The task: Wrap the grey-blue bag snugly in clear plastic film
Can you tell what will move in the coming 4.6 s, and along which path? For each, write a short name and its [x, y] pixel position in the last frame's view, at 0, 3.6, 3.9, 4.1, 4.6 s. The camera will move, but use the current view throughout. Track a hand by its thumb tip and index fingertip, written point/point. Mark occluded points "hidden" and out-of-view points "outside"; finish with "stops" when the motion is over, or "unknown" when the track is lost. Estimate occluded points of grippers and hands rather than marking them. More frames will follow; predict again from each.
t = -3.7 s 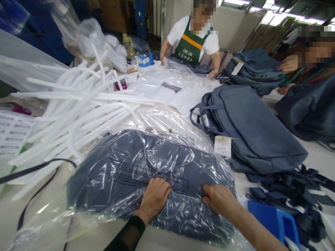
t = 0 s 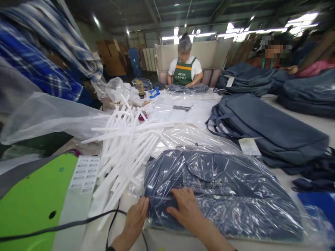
grey-blue bag in clear plastic film: [215, 194] [221, 194] [215, 190] [206, 188] [196, 184]
left hand: [143, 200]/[146, 208] [166, 193]/[163, 195] [167, 193]/[165, 195] stops

